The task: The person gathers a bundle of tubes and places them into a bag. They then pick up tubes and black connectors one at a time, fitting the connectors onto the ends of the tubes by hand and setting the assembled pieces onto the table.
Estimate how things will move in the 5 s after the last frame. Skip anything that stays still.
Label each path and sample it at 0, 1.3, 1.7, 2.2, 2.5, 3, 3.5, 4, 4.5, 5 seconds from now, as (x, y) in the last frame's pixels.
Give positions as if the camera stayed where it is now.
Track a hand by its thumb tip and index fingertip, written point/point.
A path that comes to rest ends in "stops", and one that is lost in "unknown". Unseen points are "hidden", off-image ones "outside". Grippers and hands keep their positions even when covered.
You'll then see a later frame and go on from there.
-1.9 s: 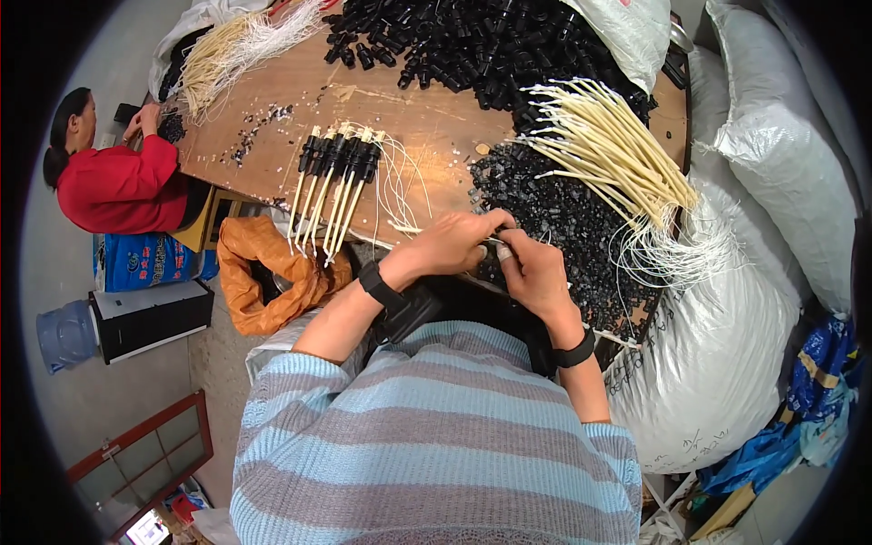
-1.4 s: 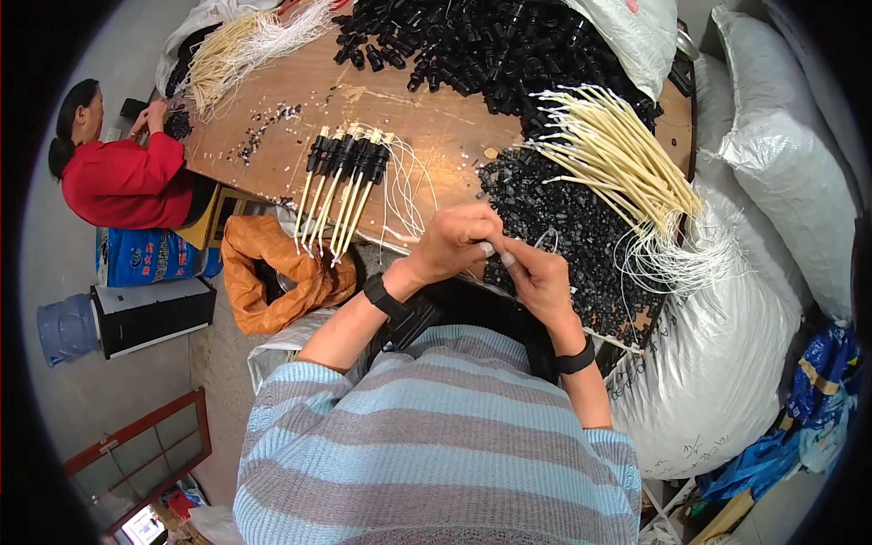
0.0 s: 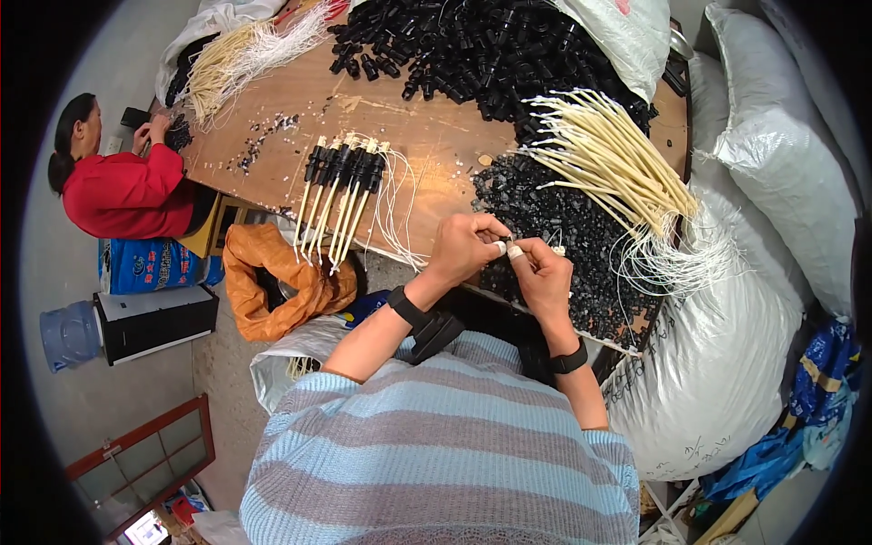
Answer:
cream tube with white string: (484, 253) (486, 257) (468, 255) (328, 210) hidden hidden hidden hidden hidden hidden
black plastic connector: (512, 251) (510, 254) (513, 255) (356, 168) hidden hidden hidden hidden hidden hidden
cream tube with white string: hidden hidden hidden hidden hidden hidden (555, 179) (544, 204) (528, 224) (442, 214)
black plastic connector: hidden hidden hidden hidden hidden (463, 149) (462, 145) (478, 156) (495, 195) (481, 200)
left hand: (498, 245)/(502, 235) (497, 264)/(509, 256) (496, 267)/(507, 252) (360, 175)/(354, 155) (439, 133)/(440, 96) (445, 160)/(470, 137) (457, 167)/(453, 161) (471, 164)/(470, 136) (480, 189)/(506, 183) (485, 216)/(495, 204)
right hand: (511, 250)/(513, 247) (534, 274)/(520, 246) (515, 259)/(522, 257) (515, 252)/(522, 241) (561, 231)/(567, 218) (594, 227)/(601, 223) (583, 215)/(585, 199) (556, 241)/(558, 221) (554, 253)/(545, 227) (586, 250)/(587, 249)

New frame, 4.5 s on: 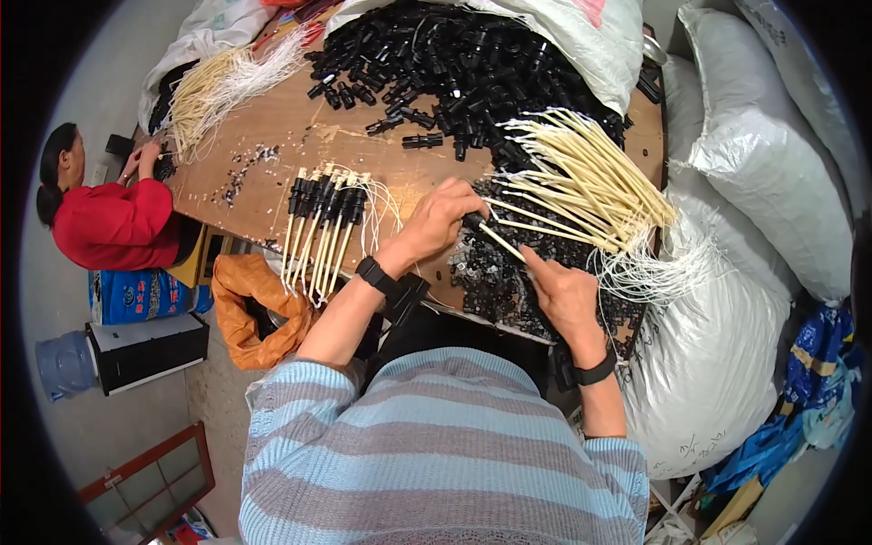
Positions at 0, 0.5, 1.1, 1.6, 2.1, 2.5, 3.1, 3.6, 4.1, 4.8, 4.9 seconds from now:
cream tube with white string: (507, 245) (422, 242) (436, 254) (452, 268) (441, 270) (457, 280) (457, 262) (462, 257) (458, 271) (393, 254) (327, 247)
black plastic connector: (473, 219) (459, 225) (473, 246) (485, 269) (480, 264) (494, 278) (508, 271) (493, 263) (495, 273) (438, 238) (353, 204)
left hand: (458, 215)/(483, 207) (464, 241)/(473, 229) (456, 257)/(474, 234) (470, 274)/(492, 255) (474, 258)/(481, 255) (407, 229)/(412, 215) (496, 271)/(514, 261) (483, 262)/(493, 250) (483, 285)/(502, 262) (425, 242)/(430, 228) (358, 209)/(355, 198)
right hand: (533, 271)/(523, 247) (563, 269)/(564, 268) (508, 264)/(507, 256) (494, 273)/(494, 264) (496, 277)/(492, 268) (507, 273)/(505, 272) (505, 263)/(500, 260) (501, 264)/(502, 257) (524, 270)/(518, 257) (485, 251)/(492, 227) (490, 243)/(494, 217)

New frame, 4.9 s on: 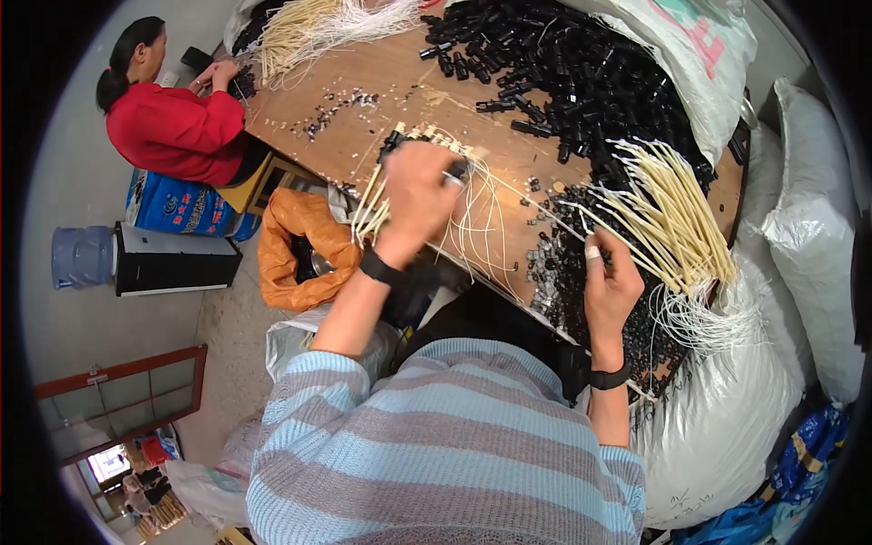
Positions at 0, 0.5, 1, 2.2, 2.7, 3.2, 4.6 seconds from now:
cream tube with white string: hidden (613, 240) (591, 233) (527, 246) (535, 260) (535, 278) (531, 259)
black plastic connector: (531, 128) (524, 129) (539, 190) (555, 255) (555, 263) (558, 280) (564, 267)
left hand: (457, 177)/(458, 165) (526, 145)/(536, 131) (533, 201)/(550, 182) (532, 255)/(559, 243) (542, 270)/(565, 257) (532, 231)/(544, 221) (554, 270)/(574, 254)
right hand: (578, 249)/(589, 226) (642, 269)/(645, 264) (616, 276)/(618, 267) (572, 270)/(572, 261) (561, 276)/(564, 267) (565, 278)/(565, 270) (585, 281)/(580, 266)

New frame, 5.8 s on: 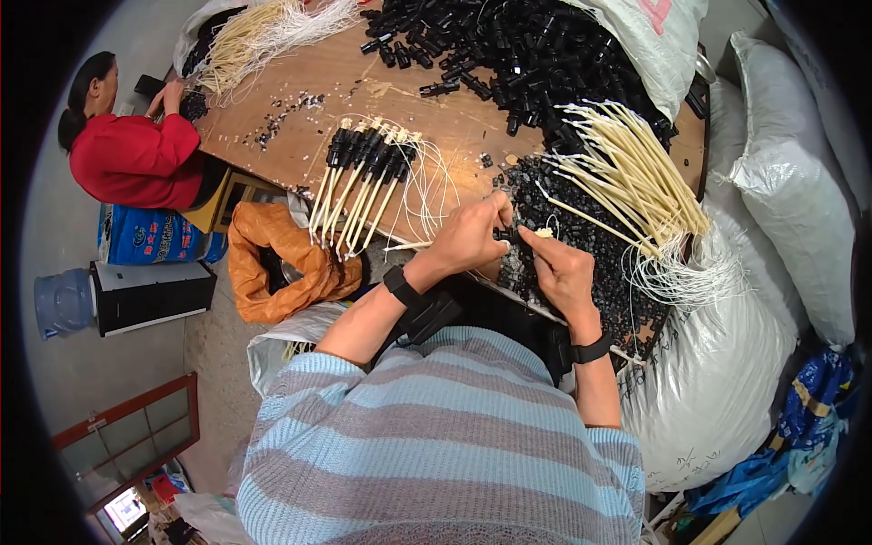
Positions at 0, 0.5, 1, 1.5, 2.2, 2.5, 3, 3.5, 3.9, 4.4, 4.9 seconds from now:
cream tube with white string: (469, 240) (439, 230) (341, 192) hidden hidden hidden hidden hidden hidden hidden hidden
black plastic connector: (508, 236) (492, 226) (367, 146) hidden hidden hidden hidden hidden hidden hidden hidden
cream tube with white string: (594, 222) (594, 222) (594, 222) (584, 222) (537, 239) (495, 228) (484, 222) (476, 222) (477, 224) (482, 236) (480, 244)
black plastic connector: (514, 123) (514, 123) (514, 123) (510, 122) (514, 202) (550, 251) (505, 211) (511, 227) (511, 233) (514, 245) (514, 248)
left hand: (498, 239)/(502, 219) (474, 231)/(502, 201) (365, 151)/(363, 126) (510, 133)/(511, 123) (503, 199)/(517, 201) (532, 252)/(550, 236) (499, 223)/(511, 210) (492, 230)/(519, 217) (487, 232)/(516, 220) (497, 244)/(525, 231) (505, 232)/(510, 231)
right hand: (537, 252)/(524, 229) (498, 233)/(504, 222) (502, 224)/(508, 189) (613, 238)/(616, 234) (549, 256)/(560, 220) (557, 237)/(566, 230) (524, 250)/(528, 237) (529, 239)/(529, 232) (531, 247)/(528, 234) (524, 252)/(523, 235) (520, 251)/(516, 239)

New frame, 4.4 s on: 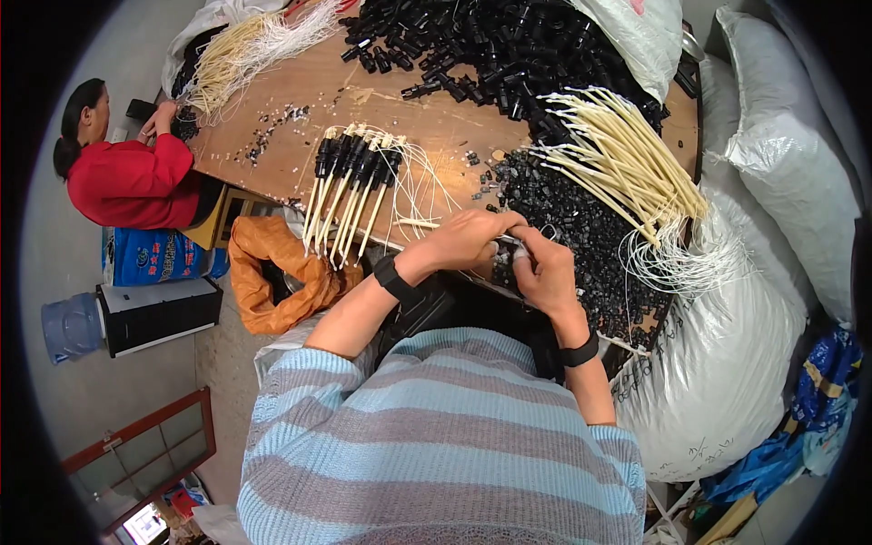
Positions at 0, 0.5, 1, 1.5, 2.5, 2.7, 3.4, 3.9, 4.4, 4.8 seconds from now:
cream tube with white string: (471, 234) (469, 243) (497, 238) (503, 236) (444, 231) (380, 199) hidden hidden hidden hidden
black plastic connector: (505, 241) (506, 244) (527, 240) (531, 236) (505, 234) (408, 186) hidden hidden hidden hidden
cream tube with fitted black connector: hidden hidden hidden hidden hidden hidden (308, 165) (300, 171) (352, 233) (373, 230)
left hand: (488, 241)/(516, 226) (495, 228)/(500, 227) (493, 187)/(505, 179) (517, 231)/(530, 219) (493, 233)/(508, 221) (412, 190)/(416, 174) (313, 168)/(308, 150) (327, 137)/(318, 138) (397, 210)/(394, 189) (423, 211)/(419, 189)
right hand: (517, 247)/(513, 231) (512, 247)/(508, 235) (540, 238)/(538, 234) (539, 231)/(539, 221) (515, 244)/(522, 217) (507, 224)/(508, 214) (447, 260)/(439, 246) (450, 237)/(441, 228) (409, 184)/(411, 169) (442, 191)/(438, 176)

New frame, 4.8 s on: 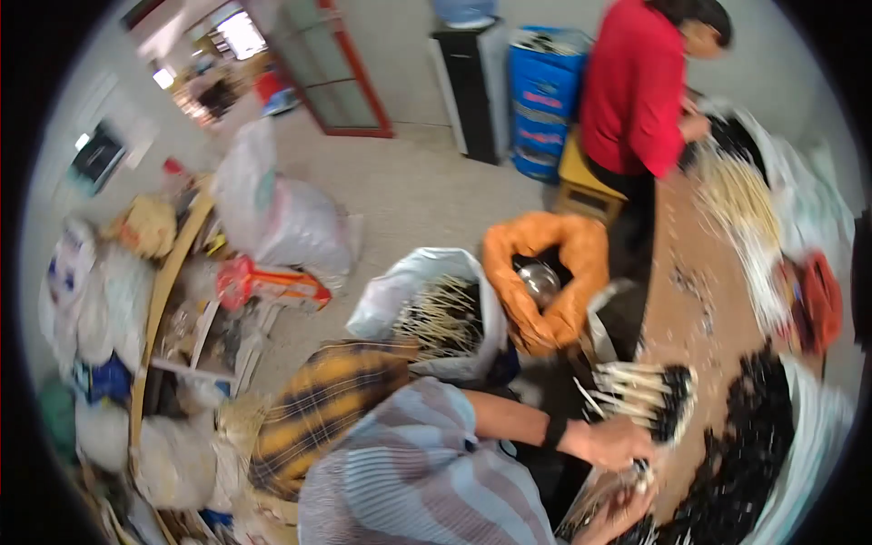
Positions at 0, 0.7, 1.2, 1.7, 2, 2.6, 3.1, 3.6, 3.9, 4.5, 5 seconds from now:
cream tube with fitted black connector: (617, 433) (606, 435) (615, 425) (635, 335) (644, 320) (657, 333) stops
cream tube with fitted black connector: hidden hidden hidden hidden hidden (649, 376) (631, 453) (634, 448) (641, 424) hidden hidden
left hand: (625, 463)/(642, 458) (610, 445)/(634, 442) (620, 436)/(644, 434) (664, 350)/(677, 342) (662, 338)/(678, 323) (644, 379)/(668, 379) (629, 472)/(650, 475) (630, 465)/(648, 469) (639, 447)/(656, 447) (690, 439)/(708, 439) (647, 465)/(654, 457)
right hand: (639, 475)/(648, 465) (631, 466)/(636, 461) (619, 459)/(629, 456) (598, 468)/(593, 462) (576, 467)/(576, 461) (609, 486)/(614, 479) (632, 495)/(638, 489) (622, 509)/(641, 511) (622, 506)/(623, 497) (584, 510)/(606, 504) outside

